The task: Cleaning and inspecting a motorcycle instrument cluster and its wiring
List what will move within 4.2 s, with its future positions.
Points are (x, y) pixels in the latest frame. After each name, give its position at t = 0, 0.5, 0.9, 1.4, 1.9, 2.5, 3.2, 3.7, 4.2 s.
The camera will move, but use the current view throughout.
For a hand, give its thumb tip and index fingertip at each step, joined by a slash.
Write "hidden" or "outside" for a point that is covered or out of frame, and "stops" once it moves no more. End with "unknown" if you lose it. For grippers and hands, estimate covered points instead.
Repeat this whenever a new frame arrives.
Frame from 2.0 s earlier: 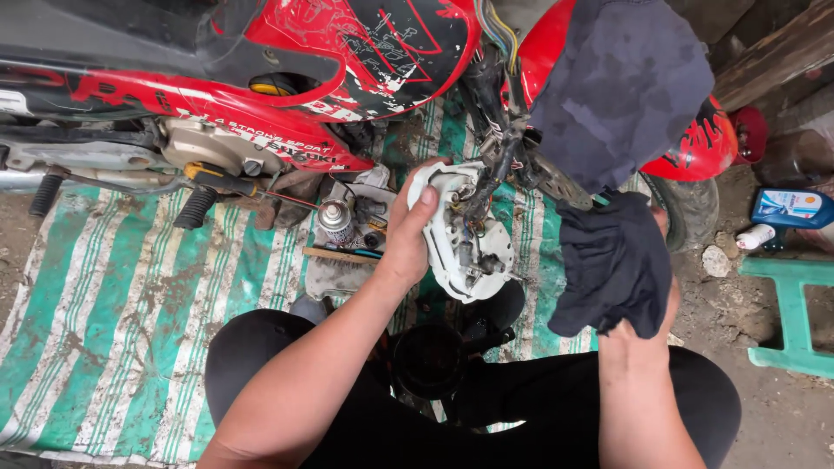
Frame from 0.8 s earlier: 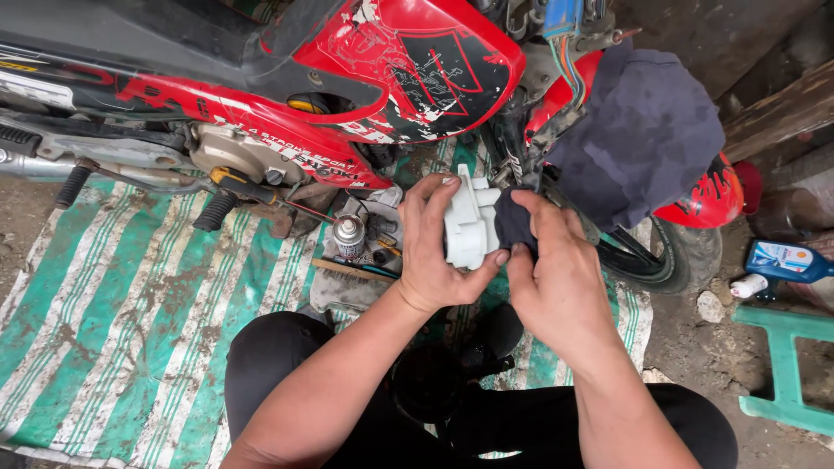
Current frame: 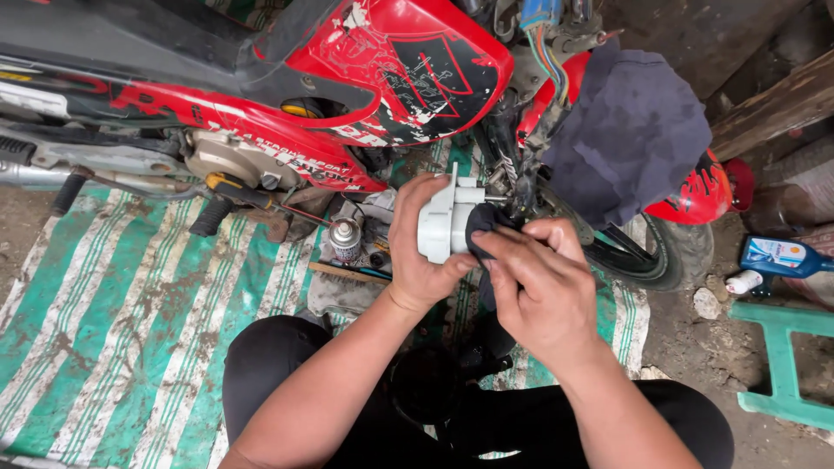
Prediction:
white instrument cluster with wiring: (450, 218) (458, 219) (457, 218) (455, 224) (459, 219) (470, 209) (473, 261) (475, 256) (464, 248)
dark cleaning rag: (485, 234) (496, 223) (513, 268) (507, 280) (501, 294) (499, 266) (547, 325) (584, 265) (596, 283)
left hand: (482, 271)/(445, 180) (501, 273)/(429, 173) (496, 255)/(427, 171) (485, 259)/(440, 180) (493, 252)/(456, 179) (500, 250)/(462, 150) (435, 197)/(464, 177) (454, 205)/(464, 178) (462, 208)/(454, 175)
right hand: (490, 252)/(472, 233) (512, 232)/(490, 212) (514, 231)/(505, 221) (486, 230)/(467, 194) (500, 249)/(477, 233) (500, 259)/(502, 234) (537, 301)/(541, 305) (622, 261)/(630, 239) (663, 263)/(624, 233)

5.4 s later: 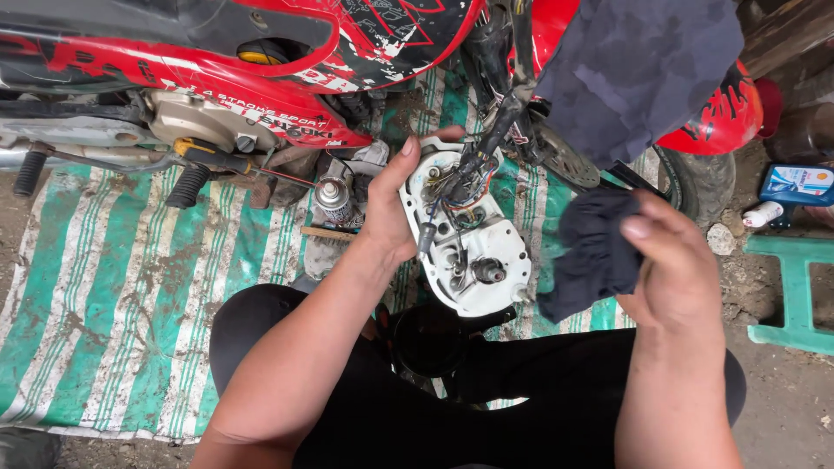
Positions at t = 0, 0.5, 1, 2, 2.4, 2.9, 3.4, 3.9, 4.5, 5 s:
white instrument cluster with wiring: (467, 228) (481, 234) (467, 221) (461, 215) (459, 213) (459, 214) (462, 226) (464, 222) (462, 224) (453, 224)
dark cleaning rag: (593, 254) (547, 240) (563, 251) (505, 226) (511, 211) (508, 209) (516, 215) (586, 203) (524, 244) (508, 220)
left hand: (412, 141)/(460, 134) (440, 148)/(486, 135) (432, 142)/(474, 129) (439, 128)/(461, 125) (438, 123)/(455, 119) (442, 123)/(458, 125) (443, 137)/(471, 137) (445, 142)/(471, 119) (444, 143)/(478, 122) (448, 149)/(472, 126)
right hand: (635, 234)/(619, 196) (565, 280)/(545, 233) (566, 252)/(562, 221) (503, 220)/(497, 222) (504, 226)/(478, 227) (496, 222)/(479, 223) (526, 242)/(491, 217) (597, 246)/(585, 201) (545, 248)/(522, 217) (515, 264)/(495, 210)

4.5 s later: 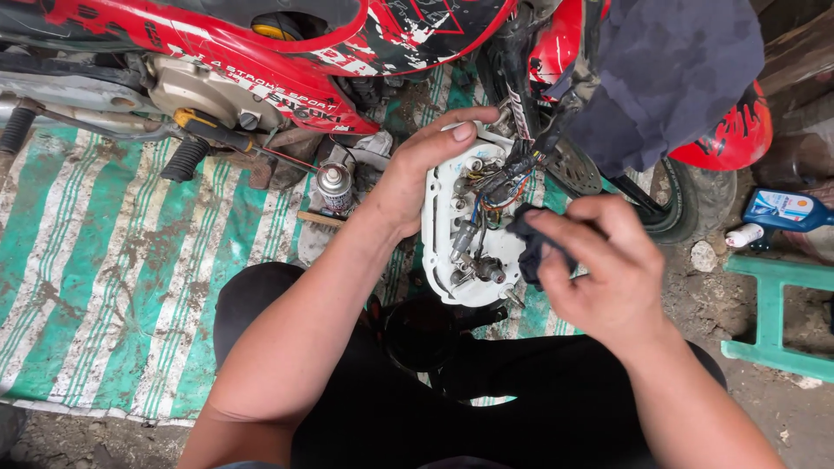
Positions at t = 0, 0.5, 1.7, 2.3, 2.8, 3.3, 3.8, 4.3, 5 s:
white instrument cluster with wiring: (474, 218) (463, 217) (461, 204) (462, 204) (458, 203) (454, 205) (456, 203) (475, 190) (463, 178)
dark cleaning rag: (536, 241) (520, 217) (524, 239) (518, 250) (561, 239) (520, 245) (503, 245) (491, 294) (501, 281)
left hand: (466, 134)/(498, 117) (467, 141)/(489, 121) (488, 149)/(483, 109) (487, 152)/(474, 107) (435, 120)/(466, 96) (419, 107)/(459, 109) (427, 112)/(456, 104) (428, 118)/(443, 97) (439, 139)/(416, 99)
right hand: (555, 247)/(537, 214) (523, 261)/(508, 206) (515, 207)/(517, 168) (509, 211)/(508, 210) (589, 216)/(587, 198) (514, 255)/(518, 231) (498, 259)/(496, 228) (510, 272)/(522, 249) (515, 269)/(538, 255)

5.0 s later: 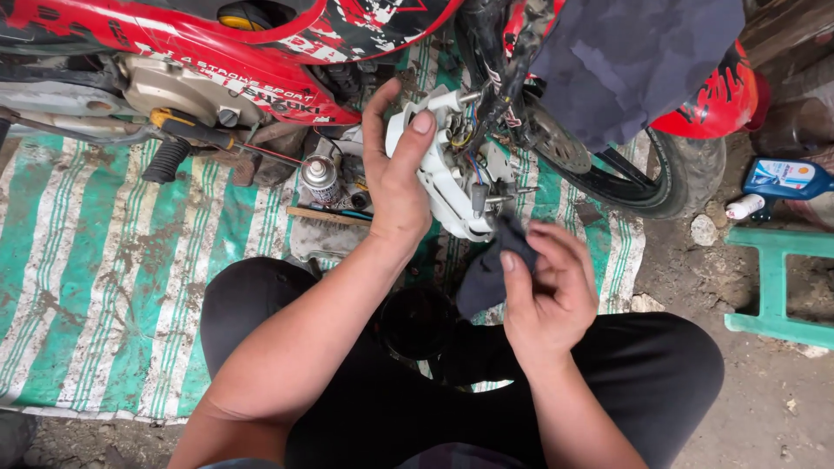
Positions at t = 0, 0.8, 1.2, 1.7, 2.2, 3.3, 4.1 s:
white instrument cluster with wiring: (451, 167) (452, 171) (465, 168) (456, 169) (460, 205) (466, 215) (503, 215)
dark cleaning rag: (495, 270) (502, 262) (555, 247) (546, 247) (507, 197) (533, 244) (565, 244)
left hand: (423, 127)/(399, 88) (436, 122)/(403, 98) (431, 122)/(415, 84) (438, 134)/(420, 84) (406, 126)/(446, 110) (394, 102)/(460, 112) (488, 251)/(452, 178)
right hand: (508, 257)/(531, 241) (507, 239)/(509, 225) (574, 204)/(582, 180) (579, 214)/(588, 191) (498, 219)/(490, 159) (529, 259)/(529, 205) (542, 251)/(560, 210)

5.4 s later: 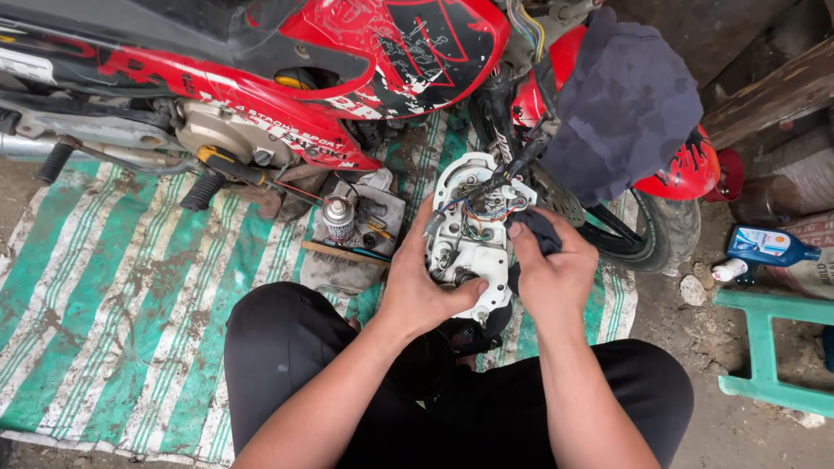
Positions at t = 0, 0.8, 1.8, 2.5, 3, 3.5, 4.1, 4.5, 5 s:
white instrument cluster with wiring: (474, 234) (470, 235) (463, 233) (476, 244) (475, 246) (459, 274) (451, 253) (450, 259) (447, 259)
dark cleaning rag: (537, 237) (537, 241) (509, 213) (592, 262) (629, 187) (534, 233) (567, 209) (542, 226) (529, 222)
left hand: (487, 293)/(437, 197) (478, 290)/(434, 196) (470, 286)/(434, 191) (458, 290)/(456, 195) (452, 293)/(457, 197) (427, 308)/(467, 226) (414, 301)/(450, 207) (418, 299)/(450, 208) (426, 291)/(454, 211)
right hand: (515, 227)/(521, 213) (518, 239)/(523, 226) (505, 241)/(483, 207) (616, 252)/(610, 203) (688, 161)/(644, 111) (567, 251)/(523, 236) (582, 229)/(573, 216) (564, 241)/(537, 218) (557, 249)/(518, 228)

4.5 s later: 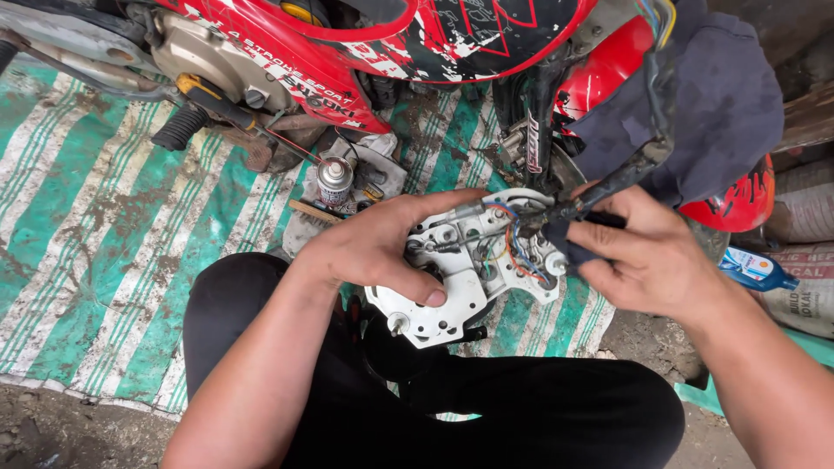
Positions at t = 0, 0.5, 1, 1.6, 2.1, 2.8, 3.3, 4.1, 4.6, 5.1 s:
white instrument cluster with wiring: (469, 263) (464, 261) (461, 267) (465, 262) (464, 278) (464, 275) (464, 269) (467, 240) (472, 229) (491, 225)
dark cleaning rag: (573, 237) (557, 228) (557, 222) (624, 241) (597, 254) (627, 246) (610, 242) (578, 236) (572, 274) (534, 239)
left hand: (428, 306)/(476, 203) (436, 297)/(478, 205) (431, 284)/(492, 226) (436, 285)/(490, 212) (417, 288)/(489, 235) (432, 293)/(491, 239) (439, 298)/(489, 215) (437, 285)/(475, 188) (460, 276)/(456, 169) (485, 281)/(463, 172)
right hand: (592, 257)/(571, 229) (582, 263)/(544, 234) (588, 244)/(546, 220) (632, 257)/(609, 214) (568, 265)/(571, 236) (654, 192)/(611, 196) (553, 227)/(534, 203) (547, 223)/(575, 210) (617, 248)/(632, 230) (523, 253)/(524, 225)

